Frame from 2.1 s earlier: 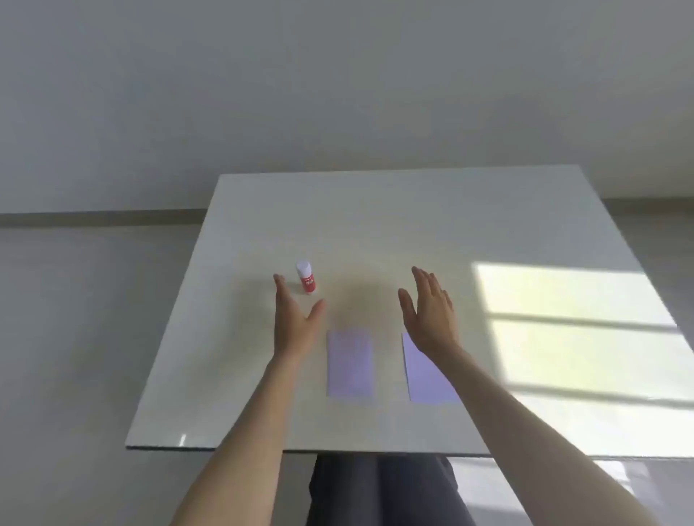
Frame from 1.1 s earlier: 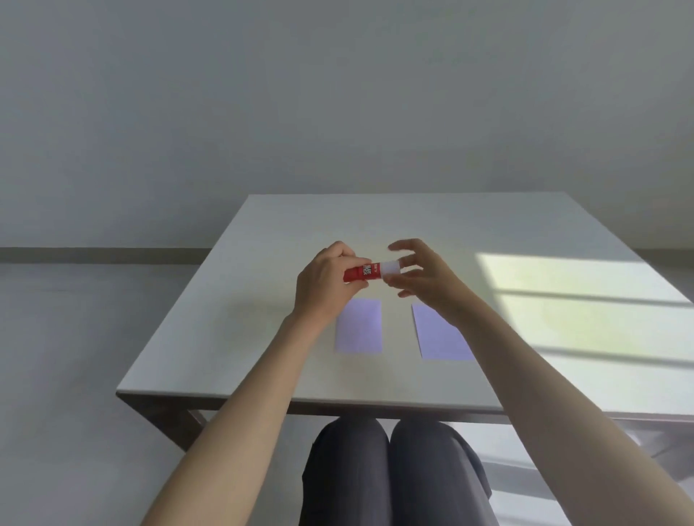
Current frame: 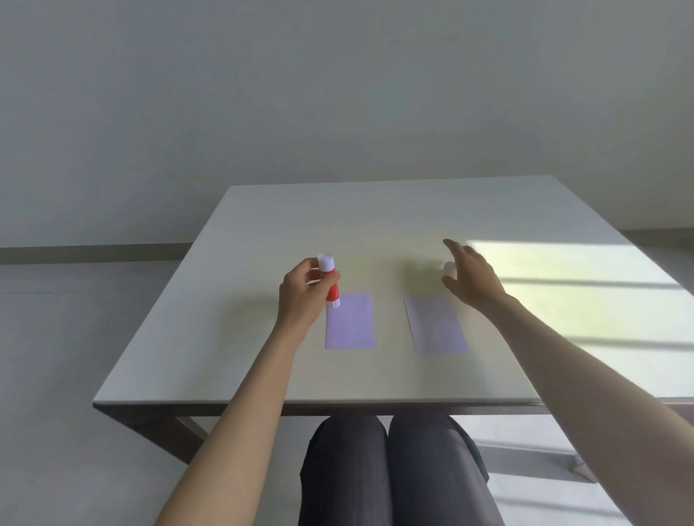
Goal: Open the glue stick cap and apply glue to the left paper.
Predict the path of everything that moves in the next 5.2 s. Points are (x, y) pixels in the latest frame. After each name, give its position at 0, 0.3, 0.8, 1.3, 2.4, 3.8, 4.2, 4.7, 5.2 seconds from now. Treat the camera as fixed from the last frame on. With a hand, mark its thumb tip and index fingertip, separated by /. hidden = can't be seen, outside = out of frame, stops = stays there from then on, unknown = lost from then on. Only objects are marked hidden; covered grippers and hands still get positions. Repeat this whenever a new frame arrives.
red glue stick: (331, 283) (349, 262) (357, 266) (365, 269) (371, 266) (348, 313) (360, 321) (379, 295) (370, 278)
left hand: (336, 275)/(334, 277) (346, 254)/(345, 254) (357, 258)/(356, 255) (360, 260)/(359, 254) (365, 264)/(365, 252) (339, 336)/(336, 292) stops
right hand: (449, 277)/(449, 244) (368, 283)/(366, 268) (381, 268)/(372, 283) (387, 279)/(381, 284) (386, 264)/(371, 268) (348, 312)/(348, 313) (360, 321)/(361, 319) (378, 289)/(382, 294) (371, 274)/(371, 276)

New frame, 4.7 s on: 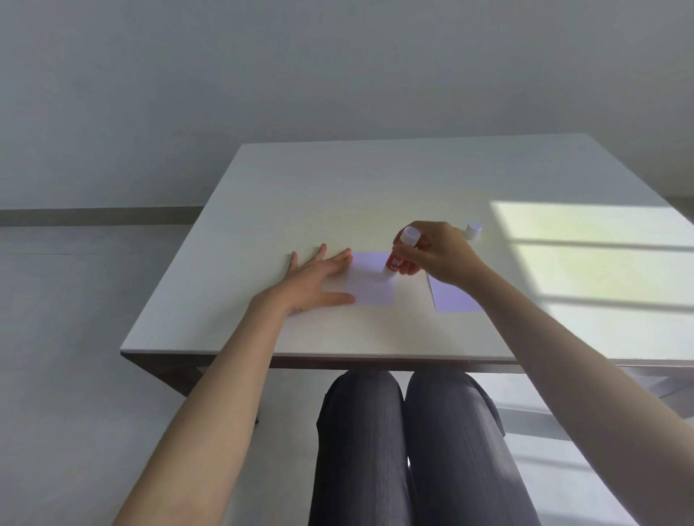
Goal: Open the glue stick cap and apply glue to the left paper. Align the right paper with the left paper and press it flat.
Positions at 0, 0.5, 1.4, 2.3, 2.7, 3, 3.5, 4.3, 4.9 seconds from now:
red glue stick: (400, 253) (391, 235) (329, 221) stops
purple paper sheet: (372, 279) (372, 279) (372, 279) (378, 312) (418, 256) (426, 245) (463, 267) (465, 275) (454, 282)
left hand: (355, 298)/(352, 254) (354, 297)/(352, 252) (333, 213)/(330, 225) (332, 246)/(326, 233) (381, 270)/(381, 271) (393, 267)/(391, 262) (433, 273)/(415, 260) (434, 280)/(418, 269) (428, 283)/(414, 248)
right hand: (400, 246)/(403, 252) (393, 231)/(392, 233) (373, 301)/(373, 284) (385, 336)/(390, 348) (451, 268)/(446, 269) (452, 279)/(447, 280) (489, 284)/(486, 290) (491, 300)/(495, 306) (485, 292)/(470, 279)

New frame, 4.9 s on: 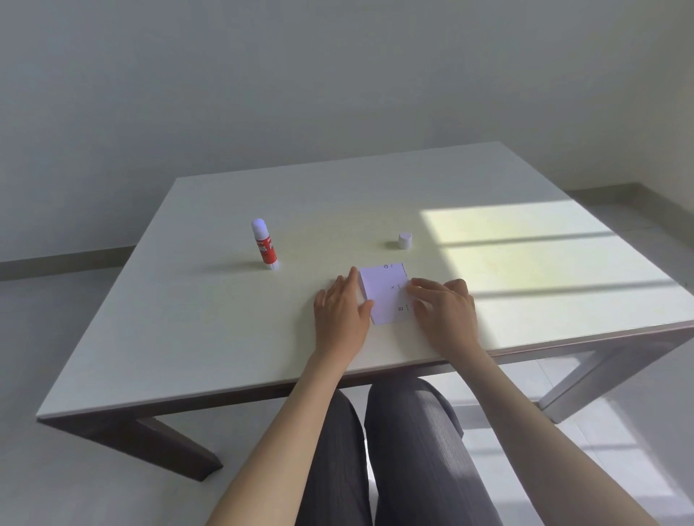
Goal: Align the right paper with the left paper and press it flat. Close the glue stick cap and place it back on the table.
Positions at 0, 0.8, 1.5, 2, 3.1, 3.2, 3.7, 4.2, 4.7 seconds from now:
red glue stick: (266, 246) (266, 246) (266, 246) (266, 246) (266, 246) (266, 246) (266, 246) (333, 255) (334, 245)
purple paper sheet: (386, 293) (348, 304) stops
left hand: (365, 296)/(349, 264) (344, 324)/(338, 281) (345, 326)/(336, 281) (342, 324)/(334, 281) (343, 328)/(334, 281) (340, 330)/(332, 283) (280, 248)/(247, 241) (335, 252)/(339, 238) (337, 243)/(340, 230)
right hand: (419, 298)/(405, 288) (346, 342)/(339, 303) (336, 340)/(329, 295) (364, 330)/(355, 289) (341, 341)/(335, 297) (355, 316)/(354, 277) (386, 277)/(399, 241) (368, 268)/(348, 282) (353, 275)/(362, 268)

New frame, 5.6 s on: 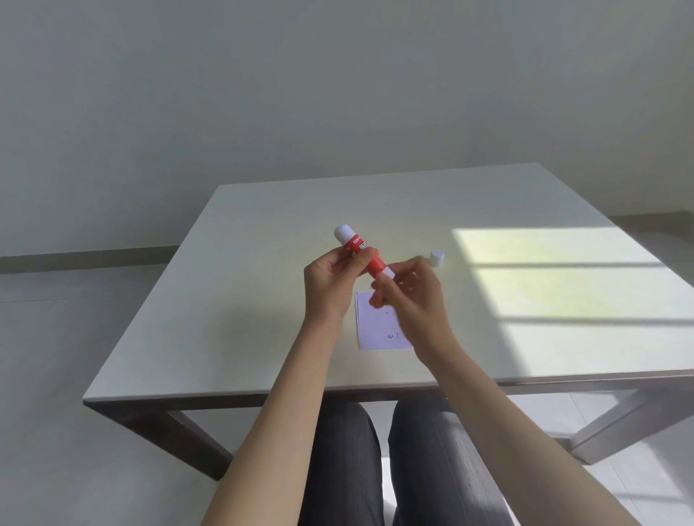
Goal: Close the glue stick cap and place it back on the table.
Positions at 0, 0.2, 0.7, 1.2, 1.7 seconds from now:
red glue stick: (367, 256) (364, 262) (330, 273) (344, 281) (345, 290)
white glue stick cap: (436, 258) (436, 258) (408, 260) (374, 261) (365, 278)
left hand: (374, 249)/(374, 250) (372, 251)/(368, 261) (348, 276)/(334, 271) (361, 285)/(349, 276) (362, 296)/(341, 285)
right hand: (380, 274)/(388, 280) (392, 286)/(390, 288) (438, 270)/(436, 243) (381, 263)/(372, 251) (359, 274)/(368, 282)

